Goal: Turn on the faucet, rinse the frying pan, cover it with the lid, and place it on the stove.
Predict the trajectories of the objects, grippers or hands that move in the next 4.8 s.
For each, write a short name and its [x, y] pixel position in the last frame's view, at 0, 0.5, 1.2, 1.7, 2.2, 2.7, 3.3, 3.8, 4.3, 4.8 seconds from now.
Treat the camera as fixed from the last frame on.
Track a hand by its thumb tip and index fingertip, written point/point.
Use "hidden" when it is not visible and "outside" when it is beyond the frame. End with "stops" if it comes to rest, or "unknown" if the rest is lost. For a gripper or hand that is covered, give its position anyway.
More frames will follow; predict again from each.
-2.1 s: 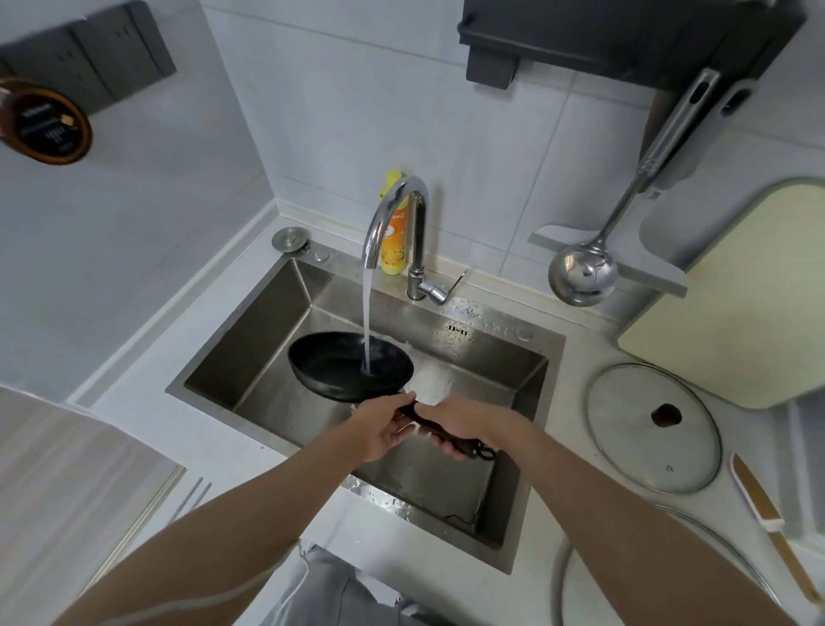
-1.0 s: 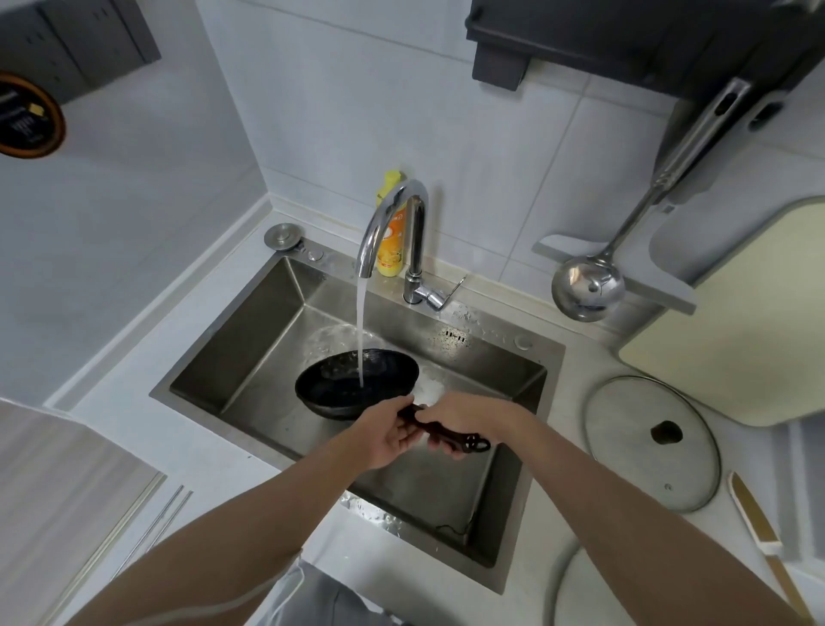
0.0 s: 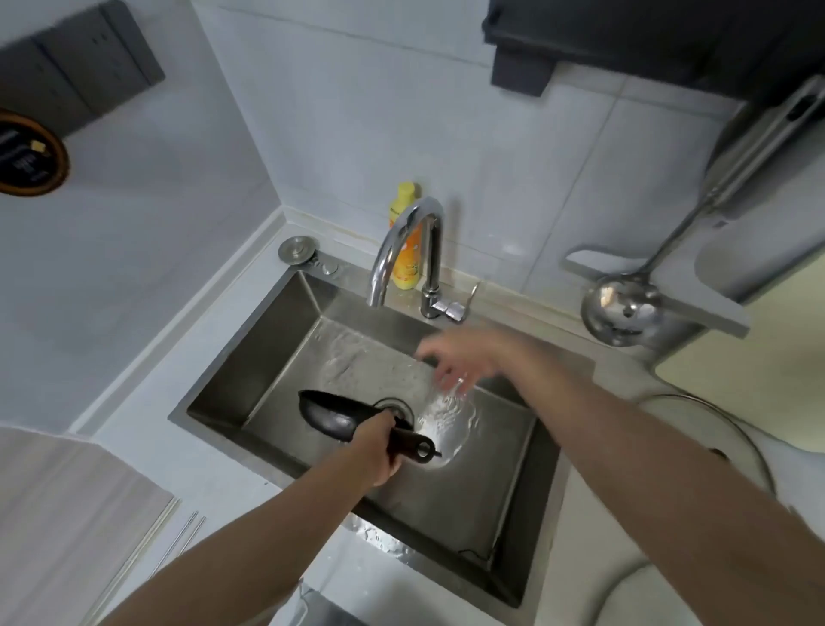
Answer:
small black frying pan: [346, 416] [321, 404] [226, 438] [308, 454] [513, 481] [511, 443] [454, 512] hidden hidden hidden
small glass lid with dark knob: [709, 445] [709, 445] [709, 445] [709, 445] [684, 464] [683, 461] [564, 490] outside hidden hidden
left hand: [402, 422]/[400, 424] [402, 438]/[403, 449] [352, 502]/[343, 505] [378, 485]/[383, 493] [477, 456]/[473, 455] [476, 444]/[471, 447] [456, 470]/[457, 480] outside unknown
right hand: [420, 359]/[424, 366] [383, 478]/[410, 486] [317, 514]/[321, 551] [376, 514]/[379, 512] [700, 480]/[753, 465] [701, 453]/[705, 445] [597, 494]/[593, 485] unknown

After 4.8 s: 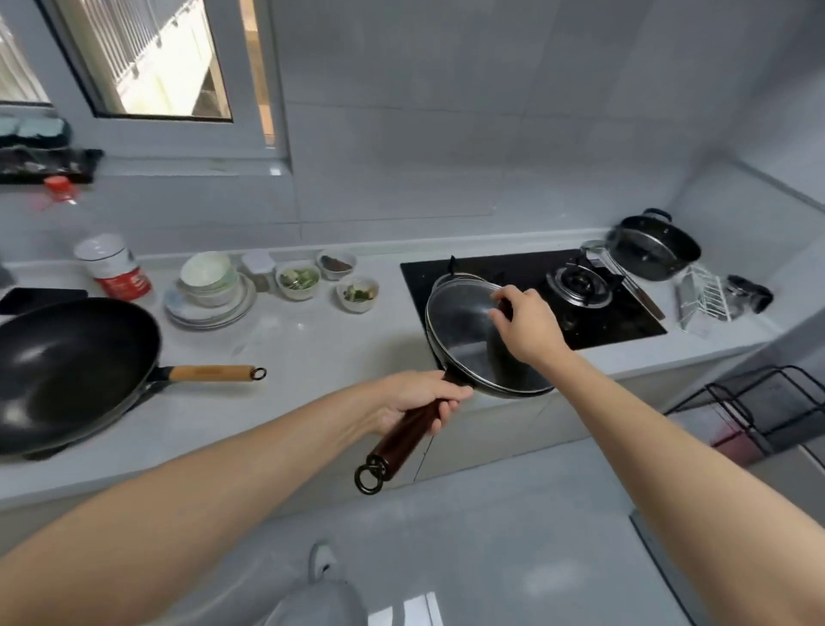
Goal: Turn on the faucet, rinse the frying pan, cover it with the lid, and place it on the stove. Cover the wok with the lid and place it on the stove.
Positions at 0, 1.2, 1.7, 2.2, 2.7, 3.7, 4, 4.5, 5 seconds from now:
small black frying pan: [487, 341] [476, 243] [424, 285] stops
small glass lid with dark knob: [490, 334] [479, 263] stops
large glass lid with wooden knob: outside outside outside outside outside outside outside [47, 369] [55, 368]
left hand: [472, 396]/[464, 387] [462, 289]/[457, 295] [396, 253]/[397, 252] [151, 341]/[155, 336] outside outside outside [41, 335]/[26, 330] [54, 340]/[42, 335]
right hand: [492, 311]/[495, 299] [483, 268]/[491, 259] [435, 262]/[436, 260] [194, 334]/[192, 331] outside outside outside [160, 331]/[160, 335] [162, 332]/[159, 333]

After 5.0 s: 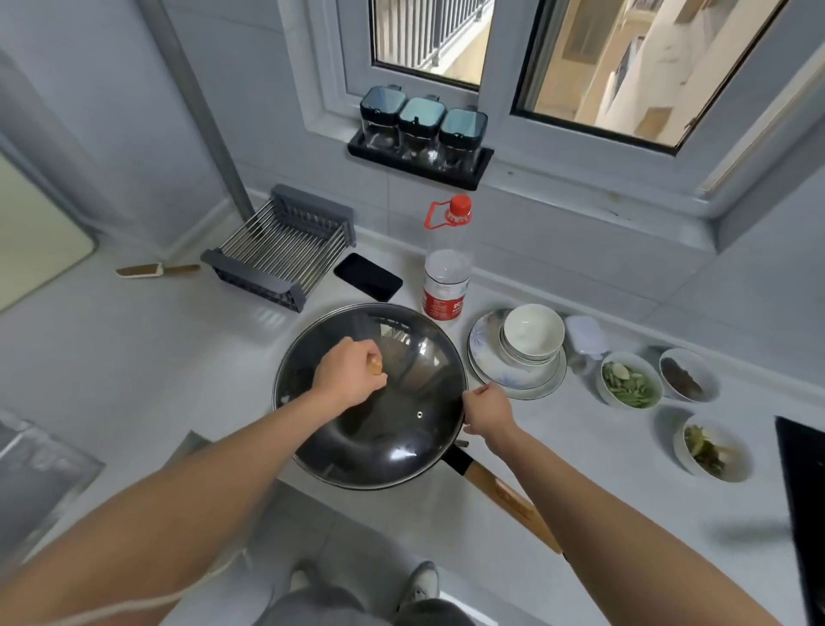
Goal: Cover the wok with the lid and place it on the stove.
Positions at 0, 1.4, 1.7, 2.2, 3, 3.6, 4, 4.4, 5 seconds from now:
large glass lid with wooden knob: [371, 394] [273, 495] outside hidden outside outside outside outside outside
black wok with wooden handle: [371, 400] [307, 450] [426, 561] hidden outside outside outside outside outside
left hand: [386, 374]/[378, 363] [378, 587]/[349, 622] outside unknown
right hand: [471, 402]/[470, 407] outside outside unknown

